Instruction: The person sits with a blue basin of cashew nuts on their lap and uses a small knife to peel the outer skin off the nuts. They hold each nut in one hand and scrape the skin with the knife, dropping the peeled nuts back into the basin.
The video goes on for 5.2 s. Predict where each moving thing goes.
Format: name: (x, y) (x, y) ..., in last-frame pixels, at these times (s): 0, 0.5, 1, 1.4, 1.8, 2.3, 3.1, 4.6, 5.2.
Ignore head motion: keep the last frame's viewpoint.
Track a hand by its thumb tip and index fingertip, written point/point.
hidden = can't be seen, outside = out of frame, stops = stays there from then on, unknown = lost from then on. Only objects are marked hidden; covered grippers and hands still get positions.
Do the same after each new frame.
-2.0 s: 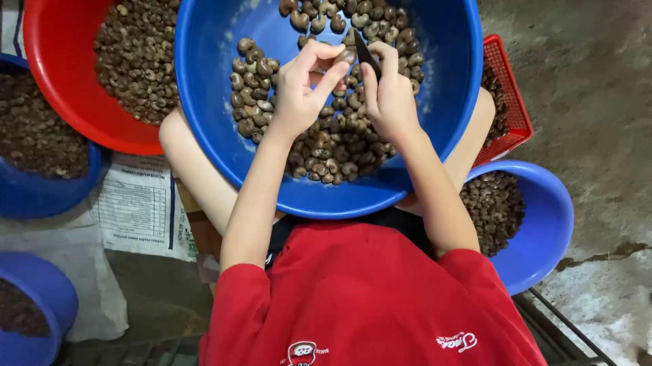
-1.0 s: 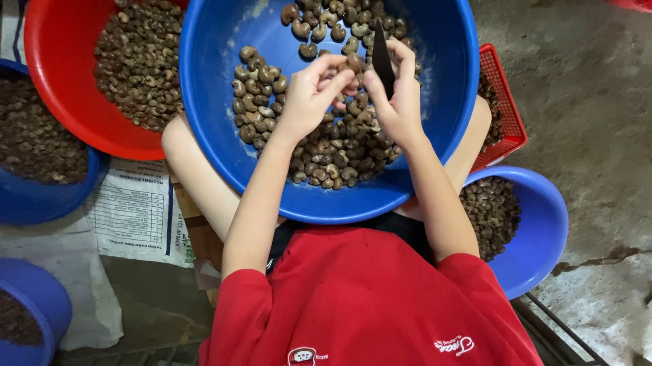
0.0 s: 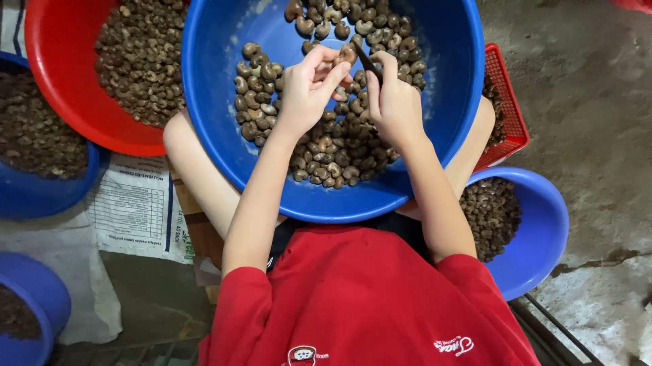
small dark knife: (365, 59) (387, 53) (387, 57) (366, 62) (374, 59) (367, 59) (391, 58) (495, 61) (499, 87)
brown cashew nut: (346, 55) (354, 69) (354, 61) (345, 53) (349, 56) (349, 59) (366, 77) (447, 86) hidden
left hand: (346, 68)/(349, 62) (355, 82)/(356, 64) (354, 73)/(361, 47) (345, 64)/(347, 48) (345, 65)/(352, 54) (352, 74)/(347, 62) (368, 85)/(363, 68) (337, 66)/(341, 43) (281, 62)/(284, 33)
right hand: (371, 76)/(380, 54) (363, 81)/(378, 43) (365, 72)/(382, 44) (372, 75)/(377, 54) (378, 64)/(379, 46) (378, 74)/(380, 58) (373, 78)/(383, 45) (456, 82)/(468, 71) (491, 84)/(490, 85)

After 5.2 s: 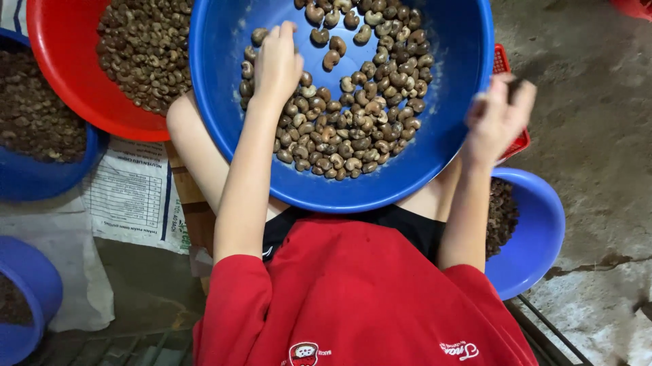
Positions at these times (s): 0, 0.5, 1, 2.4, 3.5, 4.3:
small dark knife: (508, 85) (370, 48) (364, 51) (370, 52) (402, 36) (372, 49)
brown cashew nut: hidden (338, 41) (346, 40) (353, 44) (373, 61) (353, 40)
left hand: (288, 53)/(292, 25) (345, 57)/(344, 19) (349, 50)/(353, 26) (356, 59)/(358, 29) (370, 80)/(369, 55) (353, 52)/(352, 28)
right hand: (500, 83)/(499, 83) (380, 60)/(385, 43) (376, 65)/(381, 47) (379, 69)/(381, 51) (379, 59)/(394, 26) (377, 65)/(383, 40)

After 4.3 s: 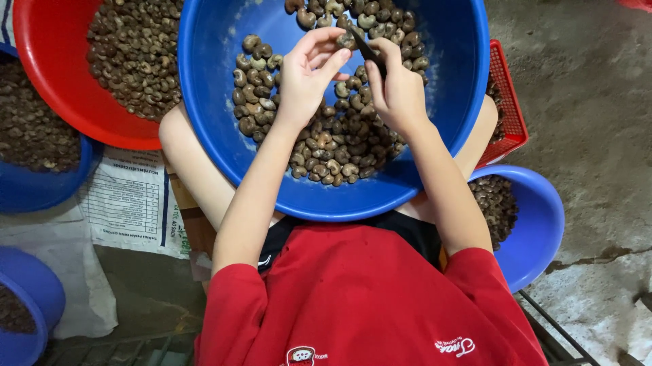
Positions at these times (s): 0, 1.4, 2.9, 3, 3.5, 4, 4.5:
small dark knife: (367, 50) (371, 49) (378, 41) (366, 46) (369, 51) (369, 50) (540, 58)
brown cashew nut: (346, 42) (342, 45) (347, 63) (343, 57) (343, 59) (348, 64) (477, 88)
left hand: (346, 54)/(345, 29) (340, 57)/(338, 35) (354, 65)/(334, 71) (347, 64)/(330, 65) (346, 66)/(330, 62) (348, 66)/(333, 66) (345, 77)/(339, 93)
right hand: (372, 66)/(377, 40) (379, 66)/(384, 45) (386, 57)/(379, 53) (379, 61)/(378, 54) (379, 63)/(384, 59) (378, 66)/(380, 51) (485, 78)/(509, 60)

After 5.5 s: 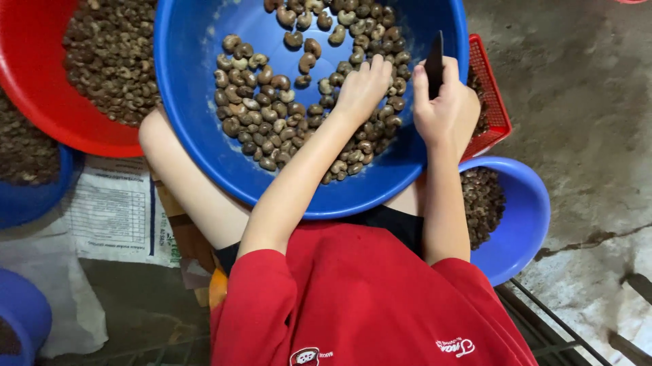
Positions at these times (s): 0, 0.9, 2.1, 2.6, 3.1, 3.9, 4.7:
small dark knife: (435, 63) (356, 56) (371, 33) (346, 58) (352, 58) (352, 58) (360, 52)
brown cashew nut: hidden (335, 70) (349, 69) (327, 52) (324, 48) (321, 55) (336, 72)
left hand: (376, 73)/(377, 67) (329, 70)/(339, 52) (336, 71)/(331, 57) (331, 65)/(329, 50) (326, 60)/(328, 50) (329, 68)/(322, 55) (333, 80)/(334, 67)
right hand: (421, 69)/(429, 66) (365, 70)/(366, 52) (357, 60)/(360, 31) (359, 73)/(359, 50) (360, 68)/(360, 49) (361, 72)/(361, 53) (356, 69)/(361, 45)

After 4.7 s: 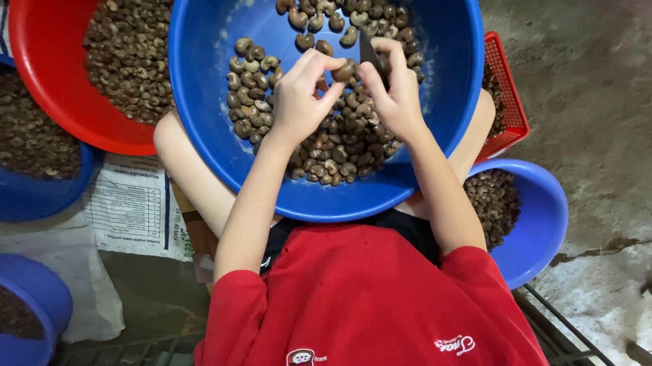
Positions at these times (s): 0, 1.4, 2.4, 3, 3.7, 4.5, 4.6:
small dark knife: (369, 51) (358, 53) (584, 103) (366, 56) (354, 69) (361, 64) (368, 58)
brown cashew nut: (344, 71) (332, 53) hidden hidden hidden hidden hidden
brown cashew nut: hidden hidden hidden (331, 46) (334, 57) stops
left hand: (342, 80)/(342, 67) (333, 68)/(328, 43) (314, 71)/(322, 56) (336, 58)/(331, 34) (340, 66)/(331, 52) stops
right hand: (364, 68)/(371, 43) (367, 68)/(374, 54) (565, 93)/(571, 93) (370, 78)/(375, 55) (362, 86)/(367, 65) (366, 81)/(374, 61) (371, 77)/(375, 60)

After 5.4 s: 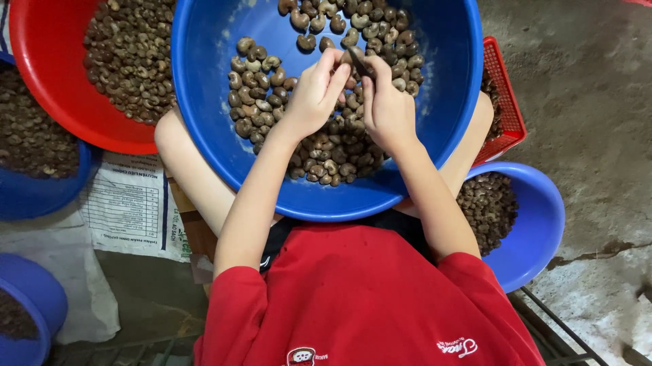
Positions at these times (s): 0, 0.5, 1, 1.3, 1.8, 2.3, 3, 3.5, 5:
small dark knife: (358, 63) (365, 59) (440, 57) (568, 107) (484, 82) (370, 36) (355, 39) (354, 44) (353, 35)
brown cashew nut: (346, 61) (349, 55) (413, 78) hidden hidden hidden hidden hidden hidden
left hand: (346, 68)/(353, 66) (343, 65)/(349, 64) (375, 98)/(371, 78) (343, 93)/(346, 84) (353, 96)/(365, 80) (372, 90)/(360, 83) (341, 43)/(340, 18) (344, 51)/(337, 28) (338, 39)/(342, 22)
right hand: (368, 81)/(373, 57) (370, 78)/(378, 51) (402, 85)/(425, 53) (543, 101)/(566, 97) (473, 79)/(496, 45) (377, 53)/(385, 34) (369, 57)/(370, 34) stops

